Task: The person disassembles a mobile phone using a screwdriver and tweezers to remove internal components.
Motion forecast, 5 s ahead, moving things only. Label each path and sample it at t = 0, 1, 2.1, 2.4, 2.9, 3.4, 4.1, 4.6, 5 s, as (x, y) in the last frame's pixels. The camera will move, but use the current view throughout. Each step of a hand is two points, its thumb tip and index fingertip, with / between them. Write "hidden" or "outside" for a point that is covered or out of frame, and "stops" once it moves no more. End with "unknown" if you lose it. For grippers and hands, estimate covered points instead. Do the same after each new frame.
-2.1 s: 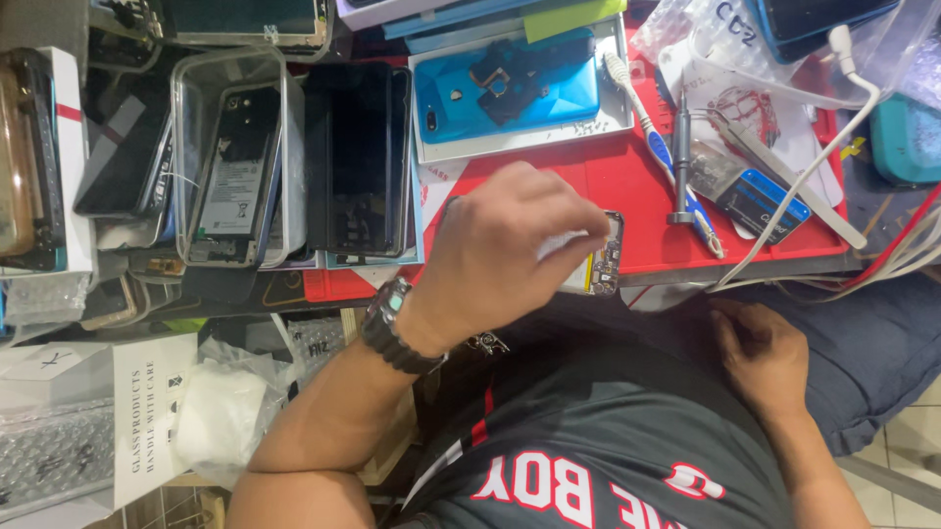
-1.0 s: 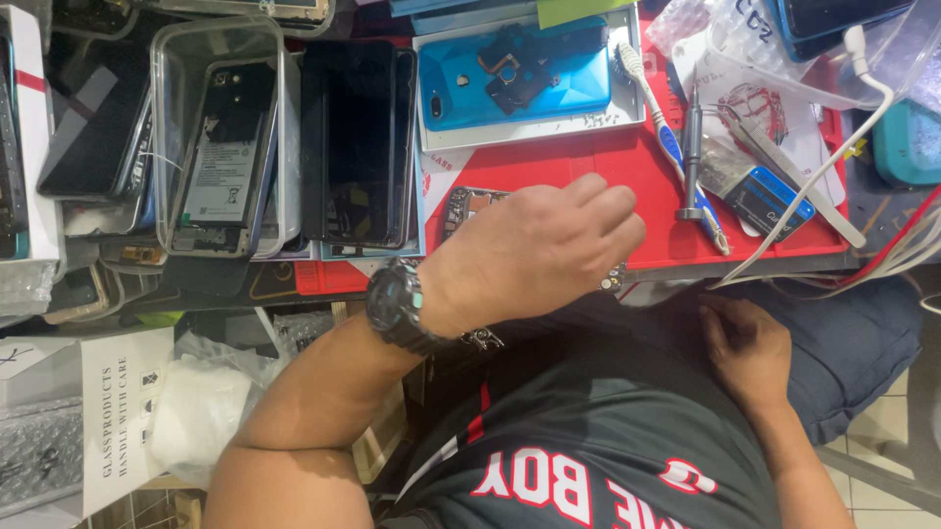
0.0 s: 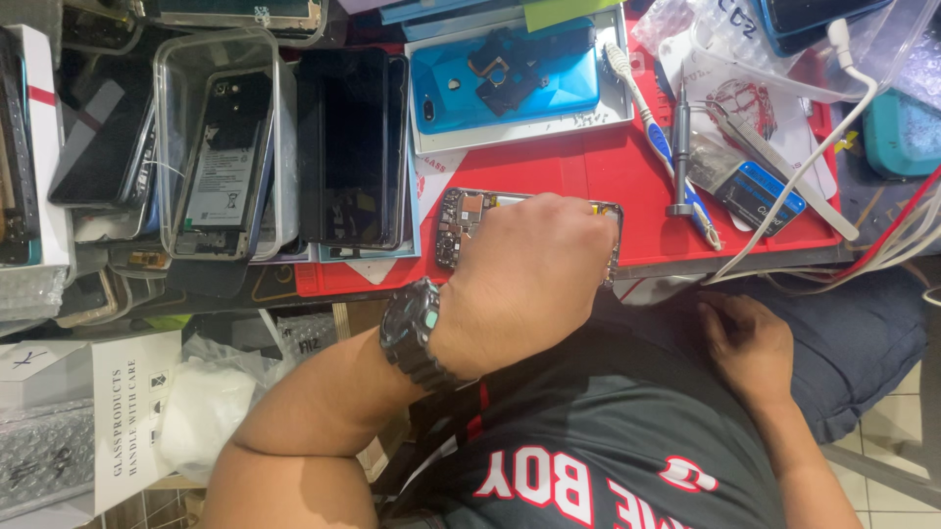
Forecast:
left hand: (583, 263)/(581, 256) (595, 262)/(594, 258) (635, 250)/(621, 253) (621, 241)/(615, 242) (590, 237)/(581, 235) (625, 233)/(619, 221) (587, 245)/(592, 235) (589, 245)/(592, 241) (590, 250)/(596, 243)

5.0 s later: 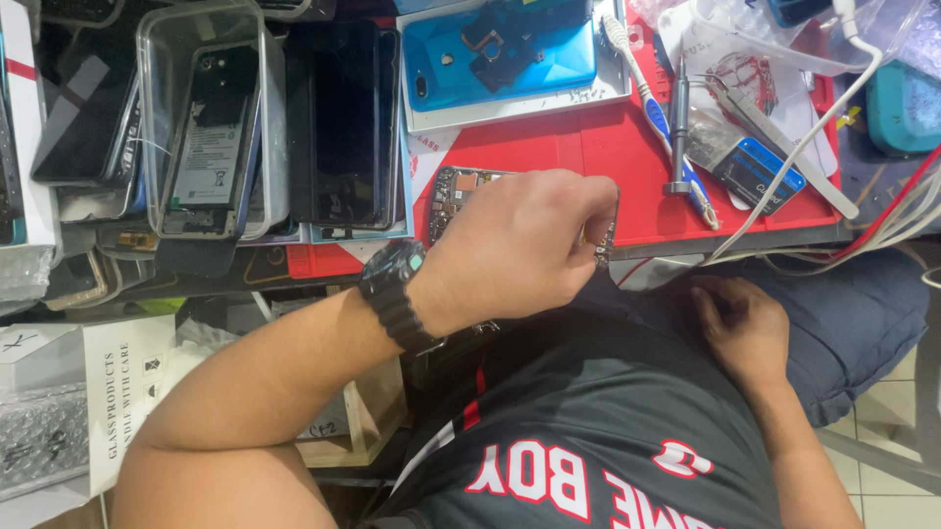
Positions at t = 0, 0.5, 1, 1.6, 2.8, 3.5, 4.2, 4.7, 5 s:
curved metal tweezers: (784, 148) (784, 148) (784, 148) (777, 158) (675, 328) (668, 332) (658, 320) (651, 318) (646, 307)
left hand: (584, 237)/(590, 230) (582, 263)/(610, 208) (578, 287)/(605, 181) (580, 291)/(585, 253) (594, 304)/(623, 202) (592, 299)/(625, 204) (588, 302)/(603, 233) (587, 286)/(605, 229) (578, 286)/(602, 231)
right hand: (699, 292)/(701, 281) (718, 303)/(718, 293) (720, 255)/(727, 241) (786, 177)/(796, 171) (676, 321)/(676, 309) (667, 320)/(662, 311) (658, 313)/(649, 305) (650, 309)/(645, 300) (649, 301)/(650, 294)

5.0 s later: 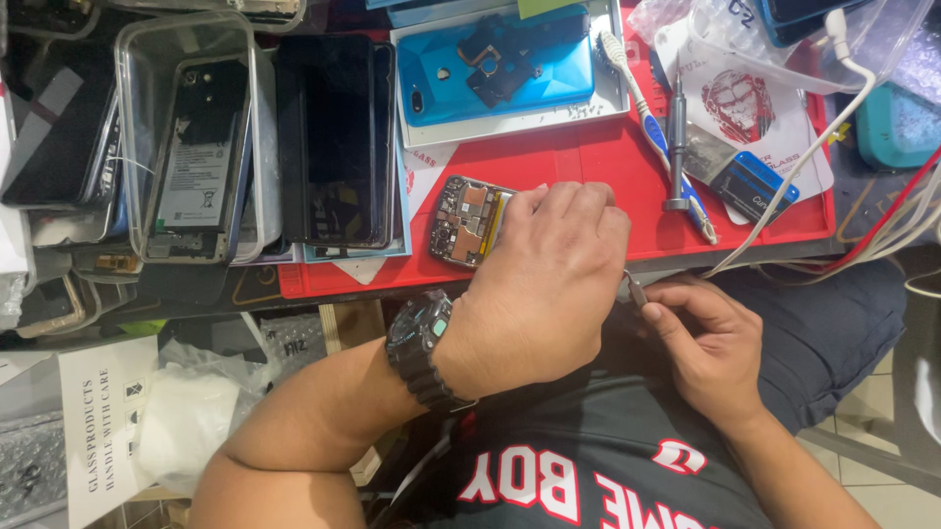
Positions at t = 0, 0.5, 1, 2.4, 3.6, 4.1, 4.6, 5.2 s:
curved metal tweezers: (647, 313) (681, 331) (687, 323) (737, 293) (705, 280) (728, 281) (713, 282) (710, 283)
left hand: (581, 294)/(604, 239) (592, 310)/(613, 249) (599, 290)/(610, 221) (600, 290)/(626, 262) (587, 342)/(616, 279) stops
right hand: (647, 306)/(648, 299) (673, 333)/(678, 306) (698, 356)/(652, 302) (716, 311)/(678, 274) (694, 291)/(674, 265) (703, 299)/(667, 272) (691, 296)/(671, 269) (687, 298)/(665, 273)

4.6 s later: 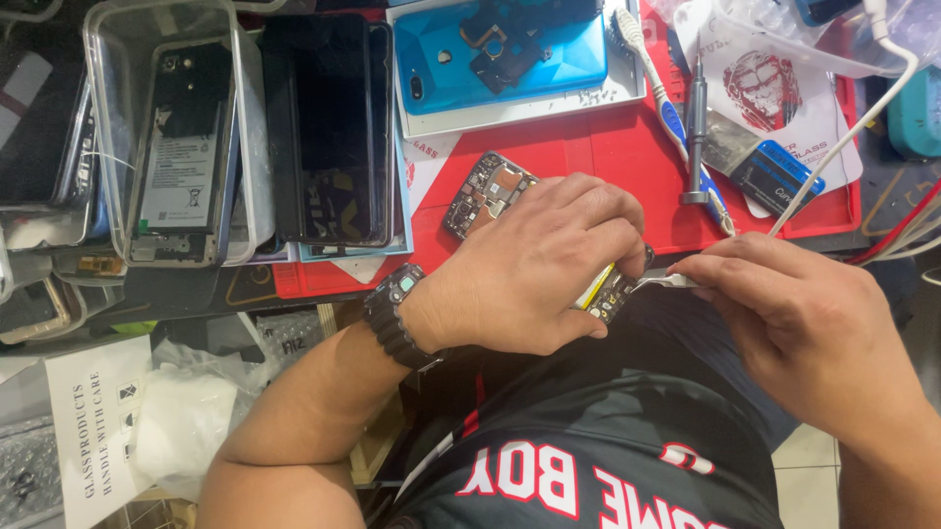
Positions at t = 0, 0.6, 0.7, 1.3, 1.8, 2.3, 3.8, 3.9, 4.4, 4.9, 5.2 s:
opened phone with exposed battery: (547, 238) (547, 238) (547, 238) (547, 234) (548, 228) (530, 217) stops
curved metal tweezers: (735, 281) (733, 283) (733, 283) (740, 288) (721, 298) (695, 326) (686, 337) stops
small circuit board: (615, 294) (615, 294) (615, 294) (615, 294) (615, 294) (615, 294) (625, 252) (625, 252) (623, 255) (624, 262) (624, 266)
left hand: (601, 340)/(628, 272) (601, 340)/(628, 272) (600, 339)/(627, 272) (634, 301)/(624, 279) (628, 266)/(622, 262) (627, 228)/(615, 215) (626, 220)/(615, 216) (624, 218)/(615, 216) (621, 218)/(612, 216) (633, 223)/(613, 220) (633, 243)/(614, 229)
right hand: (709, 293)/(688, 265) (704, 295)/(681, 269) (702, 292)/(681, 265) (712, 295)/(705, 265) (707, 292)/(703, 267) (661, 304)/(656, 277) (636, 303)/(624, 282) (639, 303)/(625, 280) (640, 300)/(625, 280) (629, 281)/(641, 278) (630, 281)/(640, 275)

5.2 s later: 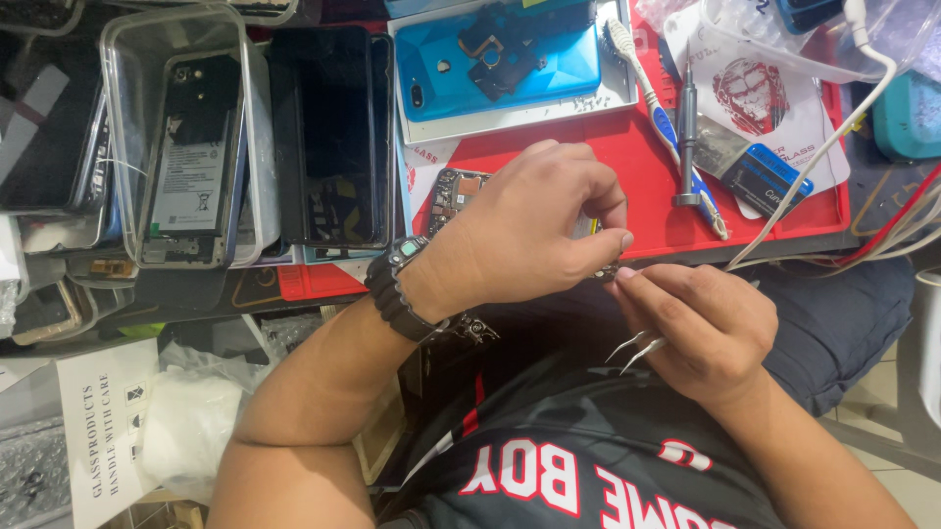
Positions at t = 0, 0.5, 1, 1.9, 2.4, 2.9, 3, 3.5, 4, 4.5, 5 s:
curved metal tweezers: (676, 329) (678, 318) (720, 307) (717, 358) (715, 306) (714, 311) (714, 311) (719, 315) (715, 316) stops
small circuit board: (612, 264) (604, 261) (639, 245) (645, 295) (633, 273) stops
left hand: (619, 242)/(601, 229) (600, 256)/(589, 225) (593, 243)/(602, 197) (622, 302)/(621, 290) (612, 285)/(609, 279) (613, 281)/(611, 276) (611, 286)/(609, 281) (606, 288)/(610, 302) (601, 285)/(607, 305) (601, 281)/(598, 310) (601, 278)/(593, 310)
right hand: (619, 280)/(627, 274) (606, 287)/(629, 250) (654, 257)/(662, 259) (664, 298)/(685, 285) (701, 303)/(725, 293) (693, 296)/(702, 291) (698, 296)/(702, 291) (705, 304)/(714, 299) (690, 306)/(702, 301) (695, 302)/(702, 300) (692, 309)/(696, 300)

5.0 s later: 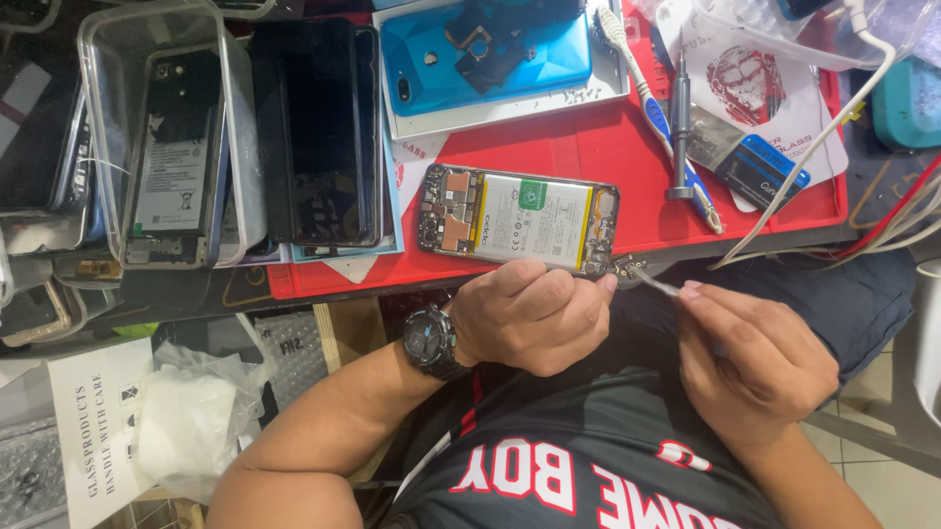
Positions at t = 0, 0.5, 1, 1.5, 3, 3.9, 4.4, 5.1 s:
opened phone with exposed battery: (518, 217) (518, 217) (518, 215) (517, 211) (521, 191) stops
curved metal tweezers: (709, 309) (726, 343) (748, 347) (745, 350) (733, 362) (696, 310) (705, 327) (702, 323)
small circuit board: (626, 269) (642, 299) (663, 284) (661, 285) (654, 294) (629, 279) stops
left hand: (596, 272)/(588, 305) (595, 312)/(620, 307) (548, 238)/(596, 196) (542, 267)/(567, 139) (614, 315)/(626, 272) (602, 285)/(604, 272) stops
right hand: (690, 303)/(695, 294) (652, 309)/(663, 278) (681, 293)/(698, 273) (679, 295)/(696, 273) (670, 303)/(682, 281) (688, 315)/(684, 301) (689, 318)/(668, 298) (684, 320)/(663, 296)

